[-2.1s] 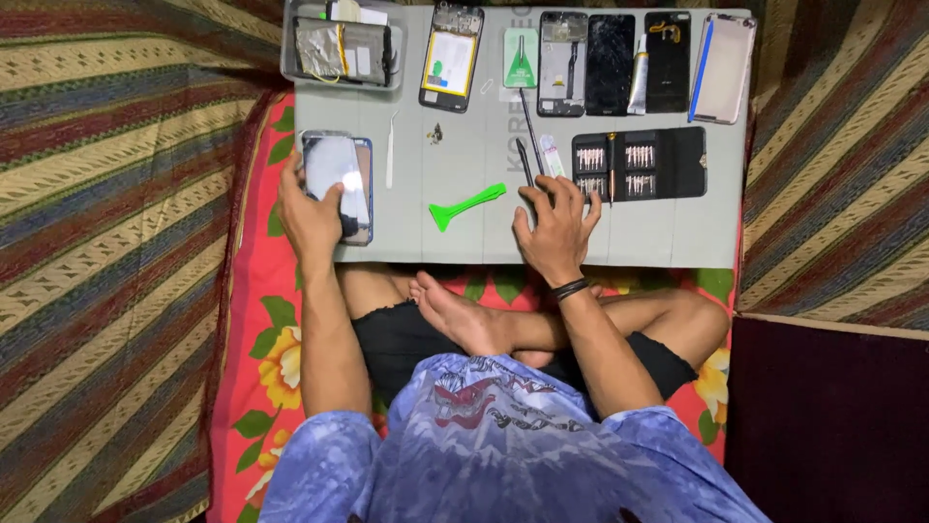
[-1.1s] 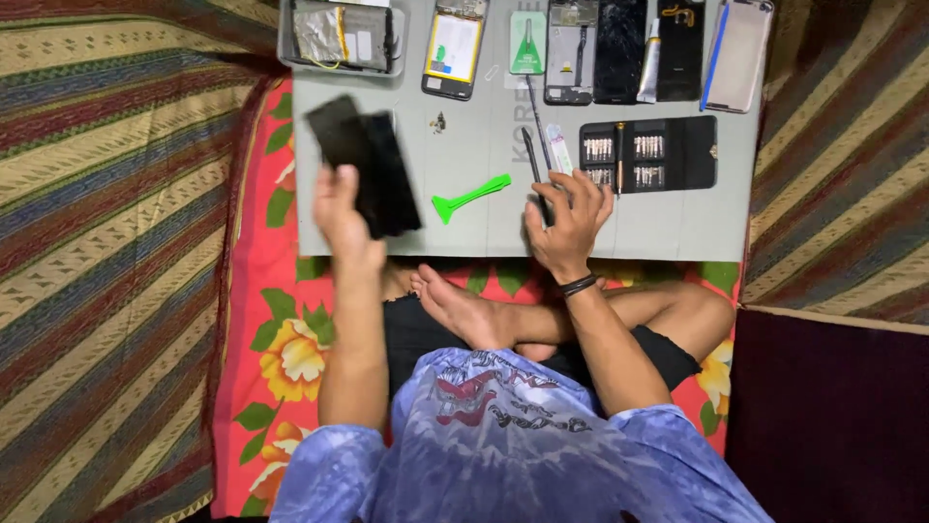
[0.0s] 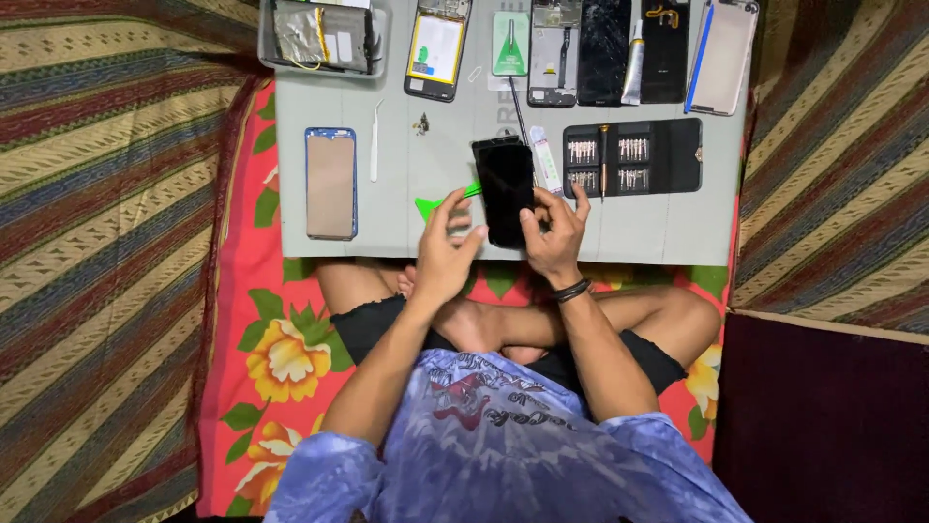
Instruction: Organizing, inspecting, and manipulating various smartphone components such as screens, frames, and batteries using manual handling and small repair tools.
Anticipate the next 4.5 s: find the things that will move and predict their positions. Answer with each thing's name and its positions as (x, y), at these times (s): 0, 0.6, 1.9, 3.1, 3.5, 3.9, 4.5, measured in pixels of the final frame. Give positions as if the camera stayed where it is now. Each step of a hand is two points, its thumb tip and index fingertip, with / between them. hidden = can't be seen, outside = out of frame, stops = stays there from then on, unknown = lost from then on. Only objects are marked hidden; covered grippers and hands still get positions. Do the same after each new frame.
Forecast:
black phone screen with copper back: (507, 195) (511, 194) (508, 193) (506, 202) (505, 192) (509, 212) (506, 223)
yellow and silver display panel: (331, 185) (333, 188) (463, 124) (477, 150) (473, 156) (488, 169) (491, 183)
left hand: (483, 230)/(462, 191) (355, 247)/(346, 215) (430, 183)/(419, 170) (442, 179)/(435, 165) (434, 189)/(428, 179) (457, 204)/(463, 213) (446, 200)/(453, 207)

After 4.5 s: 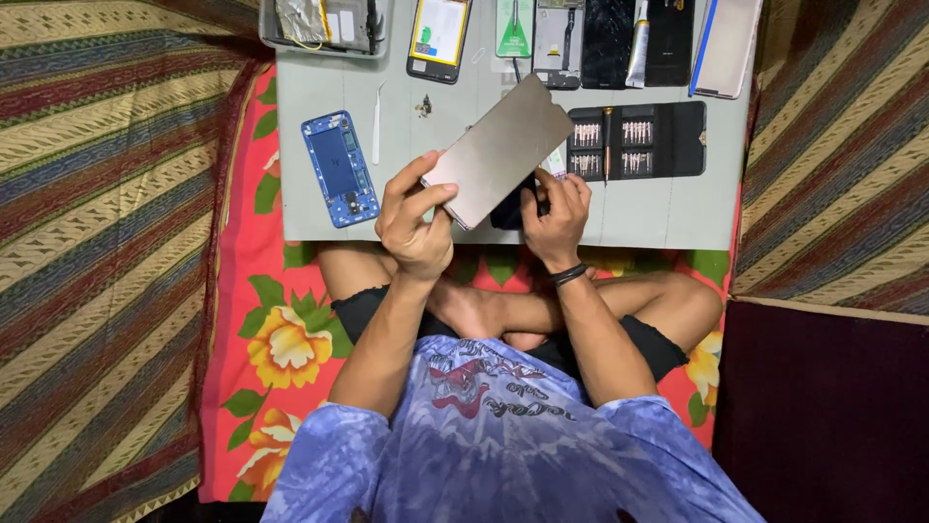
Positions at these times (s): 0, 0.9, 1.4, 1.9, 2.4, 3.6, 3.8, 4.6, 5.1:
black phone screen with copper back: (509, 211) (543, 160) (534, 165) (502, 193) (492, 191) (483, 190) (481, 190) (477, 195) (490, 200)
dark glass phone panel: hidden (544, 124) (536, 121) (476, 148) (562, 147) (619, 164) (603, 168) (592, 194) (537, 182)
yellow and silver display panel: (498, 151) (420, 139) (444, 201) (474, 221) (465, 224) (461, 225) (459, 225) (455, 229) (477, 238)
left hand: (449, 184)/(456, 190) (371, 168)/(373, 163) (390, 164)/(404, 174) (491, 196)/(471, 179) (475, 188)/(462, 181) (459, 185)/(453, 181) (455, 185)/(452, 180) (452, 186)/(451, 184) (474, 185)/(465, 179)
right hand: (523, 187)/(534, 170) (563, 179)/(568, 158) (567, 174)/(561, 159) (540, 186)/(532, 188) (590, 171)/(582, 168) (596, 175)/(565, 156) (589, 182)/(551, 167) (569, 207)/(529, 203) (553, 187)/(555, 179)

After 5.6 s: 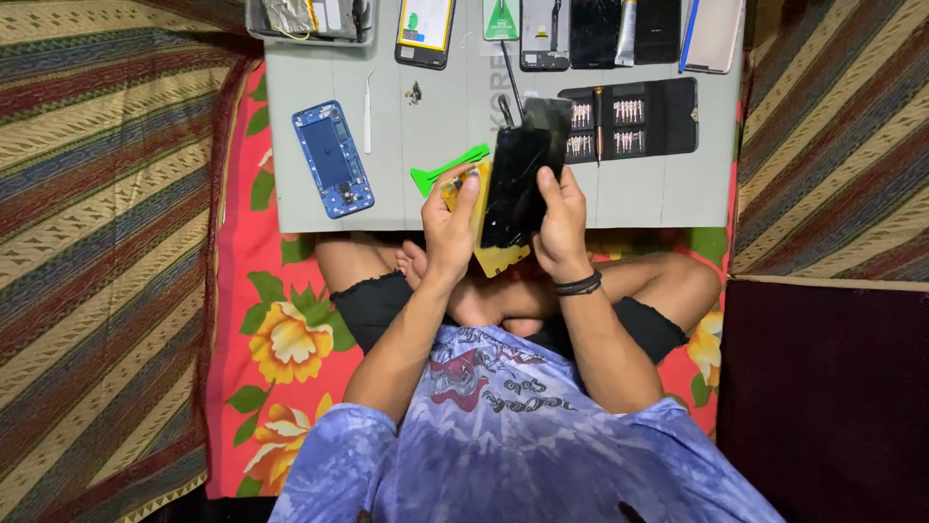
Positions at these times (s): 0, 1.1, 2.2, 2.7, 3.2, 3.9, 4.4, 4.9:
black phone screen with copper back: (515, 189) (600, 207) (512, 203) (525, 197) (518, 199) (510, 201) (489, 199) (472, 204)
dark glass phone panel: (546, 138) (578, 110) (508, 129) (530, 125) (513, 130) (503, 131) (506, 155) (466, 163)
left hand: (474, 183)/(470, 164) (478, 182)/(461, 152) (469, 173)/(476, 158) (470, 176)/(477, 166) (469, 179)/(473, 163) (481, 180)/(491, 169) (456, 169)/(462, 157) (458, 173)/(459, 162)
right hand: (548, 167)/(536, 166) (564, 169)/(537, 145) (534, 165)/(526, 154) (551, 159)/(541, 152) (540, 165)/(536, 152) (531, 162)/(535, 148) (527, 182)/(526, 174) (483, 200)/(491, 167)

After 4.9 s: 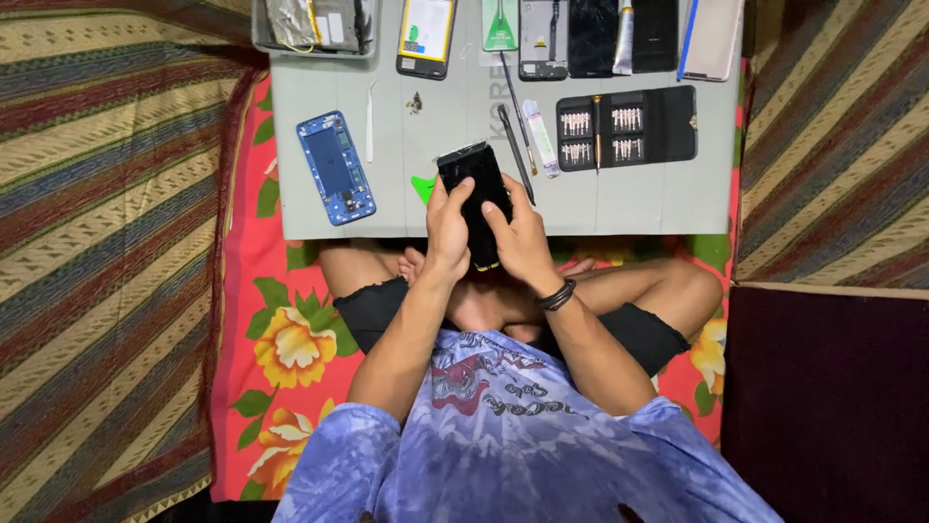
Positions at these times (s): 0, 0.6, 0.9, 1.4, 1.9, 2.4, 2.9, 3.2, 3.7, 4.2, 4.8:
black phone screen with copper back: (478, 208) (456, 186) (459, 190) (619, 58) (611, 20) stops
dark glass phone panel: (472, 167) (440, 161) (447, 169) hidden hidden hidden hidden hidden hidden hidden hidden
left hand: (464, 177)/(465, 167) (447, 173)/(439, 152) (463, 190)/(469, 165) (453, 160)/(435, 130) (455, 176)/(449, 157) (457, 177)/(452, 159) stops
right hand: (488, 203)/(496, 172) (496, 201)/(486, 205) (503, 217)/(492, 217) (635, 106)/(628, 113) (633, 55)/(634, 45) (623, 62)/(641, 46) (591, 73)/(601, 42) (590, 75)/(610, 41) (592, 69)/(618, 35) (654, 75)/(671, 53) (655, 81)/(667, 60)

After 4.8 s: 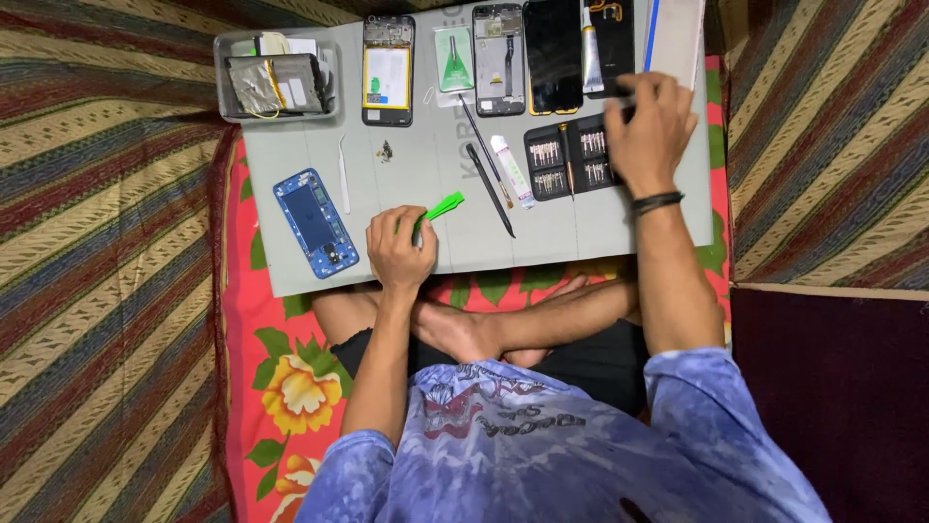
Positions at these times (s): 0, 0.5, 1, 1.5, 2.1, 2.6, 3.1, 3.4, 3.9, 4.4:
blue phone frame: (315, 222) (315, 222) (315, 222) (315, 222) (320, 221) (314, 226) (356, 227) (336, 212) (367, 212) (373, 208)
green plastic pry tool: (438, 209) (438, 209) (438, 209) (419, 222) (411, 226) (419, 220) (427, 205) (431, 204) (556, 177) (554, 183)
left hand: (424, 222)/(423, 211) (423, 222)/(423, 211) (439, 221)/(432, 213) (409, 232)/(404, 224) (363, 255)/(301, 223) (341, 247)/(273, 216) (366, 245)/(347, 226) (345, 241)/(326, 207) (352, 236)/(361, 199) (356, 234)/(370, 197)
right hand: (608, 107)/(617, 86) (505, 132)/(502, 102) (484, 214)/(485, 200) (491, 214)/(488, 206) (425, 226)/(425, 215) (431, 221)/(429, 207) (444, 207)/(438, 201) (447, 205)/(446, 198) (558, 192)/(561, 181) (498, 224)/(505, 216)

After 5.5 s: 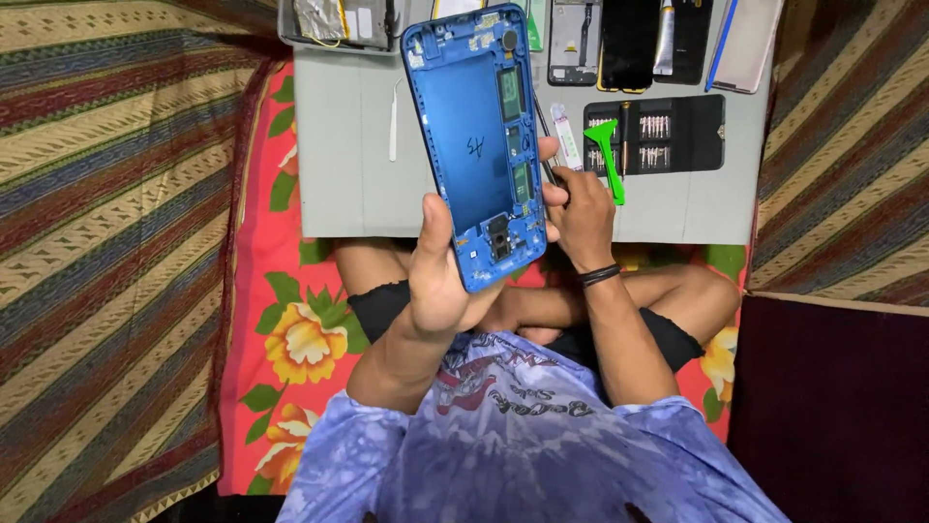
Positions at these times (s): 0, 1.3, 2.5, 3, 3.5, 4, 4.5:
blue phone frame: (475, 148) (525, 128) (552, 113) (578, 160) (577, 187) (571, 187) (567, 185)
black spudger: (547, 160) (694, 324) (650, 332) (764, 297) (728, 274) (682, 261) (679, 245)
left hand: (432, 197)/(493, 129) (444, 149)/(561, 103) (463, 144)/(588, 92) (485, 183)/(560, 155) (496, 214)/(563, 176) (500, 218)/(555, 167) (494, 222)/(551, 166)
right hand: (548, 189)/(555, 171) (589, 282)/(614, 269) (553, 274)/(572, 271) (649, 246)/(688, 232) (664, 229)/(660, 198) (629, 220)/(655, 205) (625, 209)/(652, 192)

